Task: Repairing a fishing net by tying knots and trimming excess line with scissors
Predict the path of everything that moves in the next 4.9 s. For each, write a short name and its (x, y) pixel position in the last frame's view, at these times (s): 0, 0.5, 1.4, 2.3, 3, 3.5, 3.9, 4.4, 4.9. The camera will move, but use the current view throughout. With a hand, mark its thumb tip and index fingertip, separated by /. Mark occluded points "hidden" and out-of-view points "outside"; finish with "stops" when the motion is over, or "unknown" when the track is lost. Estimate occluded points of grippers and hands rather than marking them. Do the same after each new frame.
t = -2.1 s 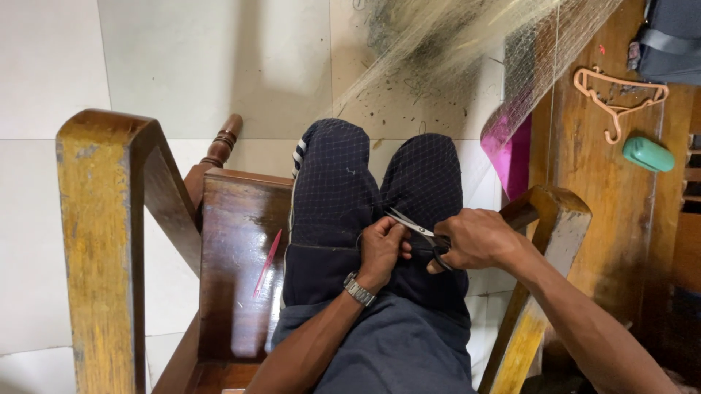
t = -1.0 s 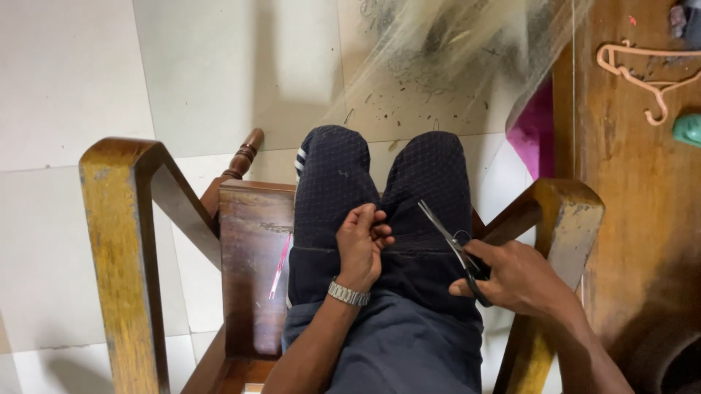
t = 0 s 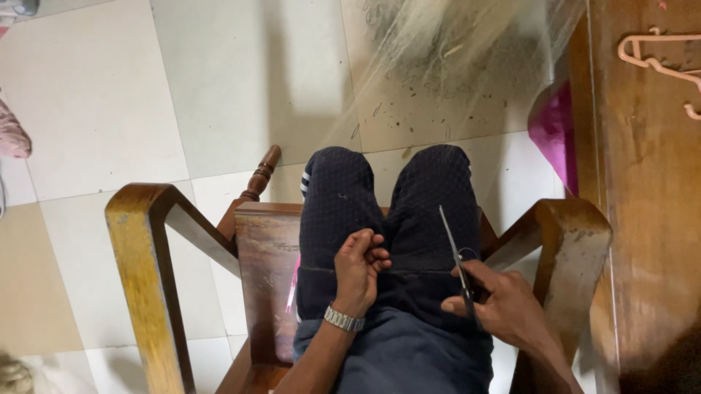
metal scissors with black handles: (458, 259) (459, 254) (403, 287) (371, 281) (407, 277) (386, 220) (410, 242) (382, 259) (370, 262)
translucent fishing net: (449, 82) (439, 80) (411, 89) (389, 88) (375, 93) (405, 92) (411, 89) (407, 92) (387, 90)
left hand: (369, 234)/(371, 233) (364, 224)/(371, 226) (361, 253)/(363, 260) (348, 261)/(347, 275) (327, 275)/(330, 281) (337, 264)/(337, 257) (346, 231)/(348, 222) (345, 229)/(343, 227) (339, 232)/(341, 235)
right hand: (443, 305)/(455, 279) (445, 304)/(452, 276) (404, 331)/(415, 307) (367, 321)/(371, 284) (392, 318)/(398, 295) (358, 246)/(373, 223) (382, 276)/(391, 250) (368, 294)/(379, 269) (355, 298)/(374, 271)

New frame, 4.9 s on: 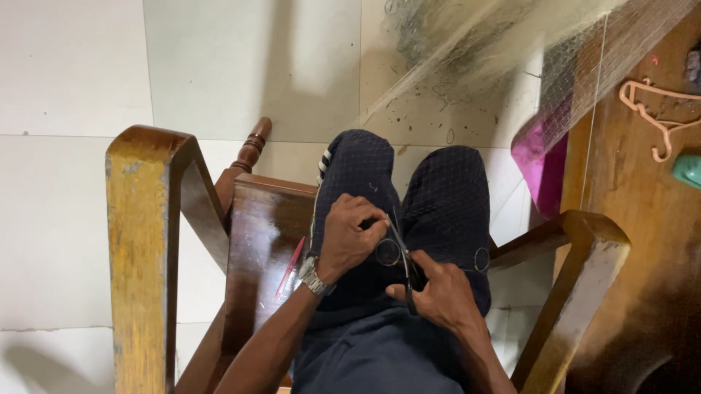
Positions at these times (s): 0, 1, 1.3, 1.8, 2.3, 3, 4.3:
metal scissors with black handles: (404, 255) (401, 249) (424, 242) (412, 261) (409, 261) (404, 271) (405, 265)
translucent fishing net: (471, 79) (469, 80) (463, 78) (456, 77) (454, 77) (448, 72) (443, 72)
left hand: (384, 220)/(385, 223) (386, 224)/(384, 226) (385, 223)/(384, 224) (382, 228)/(382, 228) (378, 224)/(377, 228) stops
right hand: (389, 290)/(405, 265) (385, 281)/(398, 262) (402, 276)/(414, 260) (396, 296)/(409, 285) (389, 295)/(404, 277) (384, 307)/(402, 286) (387, 294)/(412, 280)

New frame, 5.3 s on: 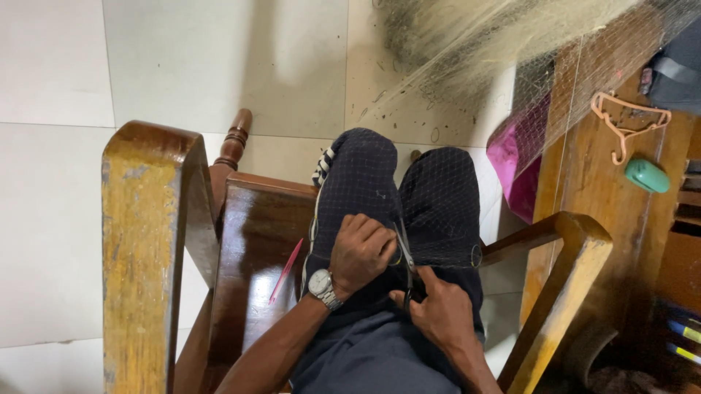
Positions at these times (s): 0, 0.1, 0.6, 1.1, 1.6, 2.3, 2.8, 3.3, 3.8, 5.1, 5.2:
metal scissors with black handles: (411, 266) (411, 266) (427, 266) (448, 266) (430, 283) (415, 279) (404, 258) (432, 290) (519, 269) (496, 248) (491, 248)
translucent fishing net: (466, 77) (465, 77) (465, 75) (474, 78) (479, 80) (483, 83) (485, 81) (487, 81) (510, 88) (495, 50) (493, 52)
left hand: (394, 230)/(390, 238) (394, 231)/(390, 239) (392, 233)/(389, 240) (387, 240)/(387, 246) (398, 227)/(396, 225) (388, 231)/(390, 234) (389, 233)/(391, 236) (388, 239)/(381, 244) (407, 255)/(409, 249) (442, 262)/(442, 255) (439, 269)/(440, 265)
right hand: (392, 294)/(414, 274) (392, 293)/(414, 274) (404, 293)/(417, 280) (422, 293)/(431, 280) (429, 310)/(411, 301) (418, 315)/(402, 304) (402, 297)/(407, 282) (436, 333)/(427, 314) (501, 302)/(486, 273) (469, 272)/(468, 241) (462, 272)/(465, 240)

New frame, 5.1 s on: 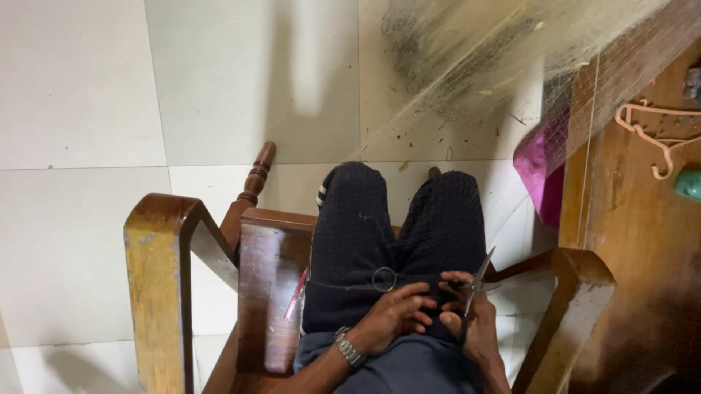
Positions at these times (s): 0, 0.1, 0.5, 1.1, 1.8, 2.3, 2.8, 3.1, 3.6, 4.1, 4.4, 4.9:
metal scissors with black handles: (474, 288) (471, 287) (466, 293) (469, 303) (476, 309) (470, 315) (484, 342) (472, 346) (473, 341) (472, 342) (463, 347) (474, 345)
translucent fishing net: (466, 93) (466, 94) (478, 102) (500, 106) (489, 109) (477, 126) (456, 159) (471, 153) (464, 150) stops
left hand: (422, 299)/(429, 289) (418, 307)/(425, 300) (402, 282)/(408, 276) (427, 277)/(417, 256) (434, 277)/(429, 260) (429, 280)/(431, 277) (436, 306)/(440, 310) (437, 304)/(438, 309) (434, 301)/(434, 303) (442, 280)/(444, 277) (442, 288)/(446, 287) (440, 288)/(444, 284)
right hand: (442, 313)/(450, 278) (437, 312)/(448, 276) (437, 311)/(450, 277) (439, 325)/(454, 290) (441, 329)/(456, 293) (431, 333)/(453, 299) (451, 369)/(459, 340) (446, 379)/(458, 352) (450, 375)/(462, 347) (449, 376)/(462, 350) (450, 388)/(464, 357) (465, 385)/(480, 345)

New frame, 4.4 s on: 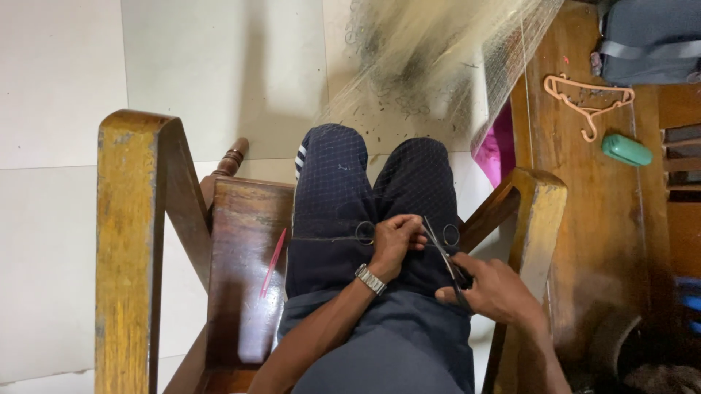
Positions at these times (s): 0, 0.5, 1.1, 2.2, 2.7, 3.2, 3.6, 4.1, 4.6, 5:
metal scissors with black handles: (446, 257) (456, 248) (453, 246) (440, 227) (439, 225) (451, 234) (465, 237) (445, 231) (448, 229) (441, 227)
left hand: (420, 221)/(423, 221) (418, 220)/(421, 217) (417, 220)/(420, 219) (415, 226)/(420, 222) (415, 228)/(421, 225) (415, 224)/(419, 220) (409, 206)/(407, 206) (405, 215)/(408, 215) (404, 207)/(406, 208) (404, 213)/(407, 213)
right hand: (438, 295)/(448, 271) (452, 283)/(461, 252) (466, 275)/(457, 255) (455, 252)/(451, 238) (456, 239)/(451, 236) (473, 263)/(463, 241) (472, 274)/(479, 252) (458, 256)/(451, 236) (458, 257)/(459, 242) (453, 248)/(449, 237)

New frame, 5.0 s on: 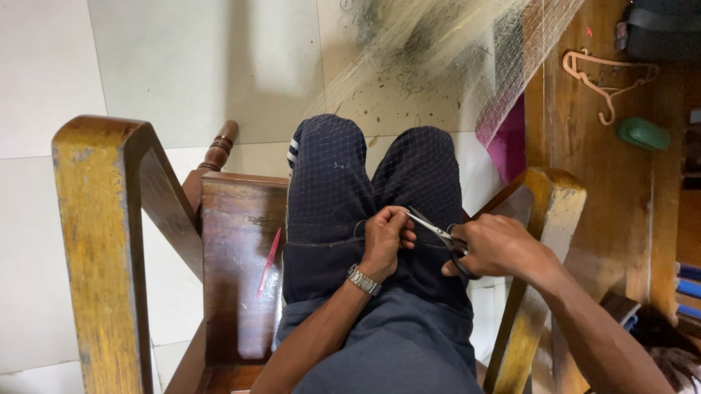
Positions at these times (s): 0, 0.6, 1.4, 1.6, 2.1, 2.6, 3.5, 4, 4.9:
metal scissors with black handles: (446, 236) (439, 227) (464, 282) (470, 283) (470, 277) (464, 242) (427, 249) (439, 273) (436, 260)
left hand: (405, 214)/(408, 213) (407, 216)/(409, 218) (421, 214)/(422, 214) (415, 225)/(416, 228) (409, 224)/(410, 227) (408, 221)/(409, 226) (411, 230)/(412, 233) (409, 221)/(406, 223) (409, 219)/(411, 219)
right hand: (459, 262)/(454, 247) (458, 250)/(447, 240) (467, 327)/(481, 303) (469, 325)/(484, 300) (461, 314)/(482, 293) (443, 282)/(453, 267) (417, 286)/(440, 276) (434, 310)/(449, 291) (424, 295)/(446, 292)

